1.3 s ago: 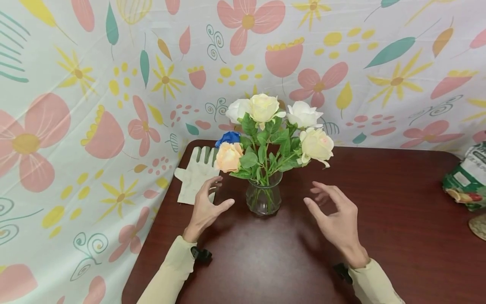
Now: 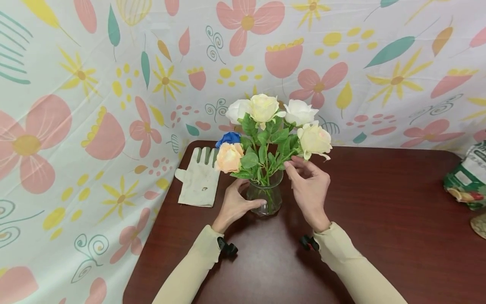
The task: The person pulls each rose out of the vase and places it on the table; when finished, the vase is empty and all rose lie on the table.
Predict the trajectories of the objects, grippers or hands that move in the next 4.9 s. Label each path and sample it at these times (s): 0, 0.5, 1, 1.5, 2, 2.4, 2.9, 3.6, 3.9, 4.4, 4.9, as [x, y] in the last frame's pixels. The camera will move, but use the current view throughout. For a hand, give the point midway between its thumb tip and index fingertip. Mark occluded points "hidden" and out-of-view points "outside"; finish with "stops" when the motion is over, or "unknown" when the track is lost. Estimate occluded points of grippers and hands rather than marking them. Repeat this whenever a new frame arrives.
cream rose: [301, 149] [300, 148] [301, 147] [307, 144] [315, 142] [325, 140] [340, 136] [366, 134] [372, 134] [388, 132] [423, 136]
right hand: [296, 159] [294, 154] [295, 154] [301, 151] [310, 148] [320, 144] [334, 141] [361, 137] [368, 135] [384, 134] [423, 137]

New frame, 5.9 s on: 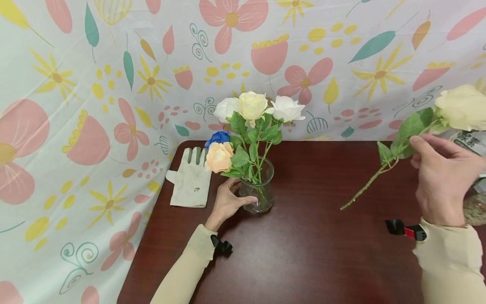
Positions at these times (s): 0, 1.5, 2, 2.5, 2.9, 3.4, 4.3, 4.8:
cream rose: [414, 138] hidden hidden [387, 184] [386, 184] [381, 184] stops

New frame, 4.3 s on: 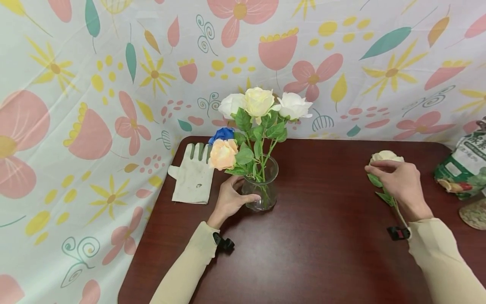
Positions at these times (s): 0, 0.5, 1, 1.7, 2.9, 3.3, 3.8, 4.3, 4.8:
white rose: [279, 130] [279, 130] [279, 130] [279, 131] [285, 129] [290, 126] [296, 124] [304, 120] [315, 115]
right hand: [375, 166] [336, 157] [295, 155] [278, 150] [281, 146] [284, 142] [290, 140] [298, 134] [307, 128]

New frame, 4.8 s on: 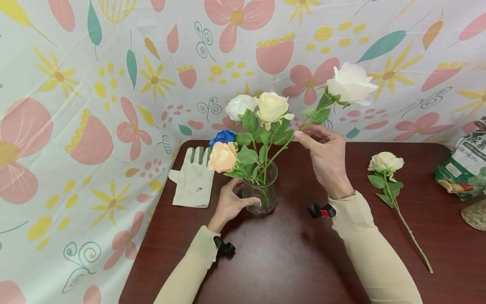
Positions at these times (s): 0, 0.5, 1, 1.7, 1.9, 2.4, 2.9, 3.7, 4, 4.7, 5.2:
white rose: [313, 117] [326, 114] [341, 110] [369, 109] [379, 110] [402, 113] [422, 122] [403, 159] [391, 173] [379, 187] [376, 189]
right hand: [305, 130] [316, 125] [331, 121] [354, 118] [362, 117] [385, 119] [404, 129] [388, 163] [386, 175] [381, 187] [378, 191]

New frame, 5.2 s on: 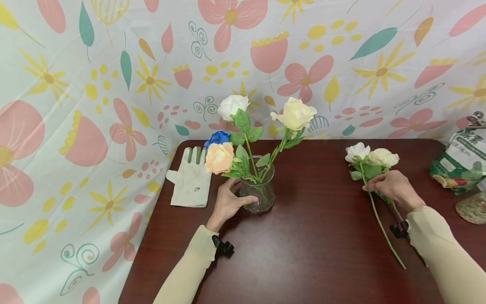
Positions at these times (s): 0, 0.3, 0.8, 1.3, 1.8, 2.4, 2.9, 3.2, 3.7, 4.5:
right hand: [374, 187] [374, 189] [374, 190] [375, 185] [360, 177] [333, 169] [305, 168] [294, 164] [282, 157] [279, 156]

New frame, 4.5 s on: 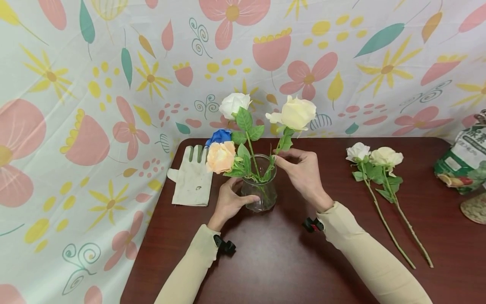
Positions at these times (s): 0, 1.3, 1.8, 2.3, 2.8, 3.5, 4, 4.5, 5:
pale yellow rose: [286, 139] [300, 131] [313, 124] [326, 119] [338, 114] [362, 110] [399, 112] [431, 123] [403, 137]
right hand: [281, 155] [293, 145] [304, 137] [315, 132] [326, 127] [350, 121] [387, 122] [413, 126] [402, 142]

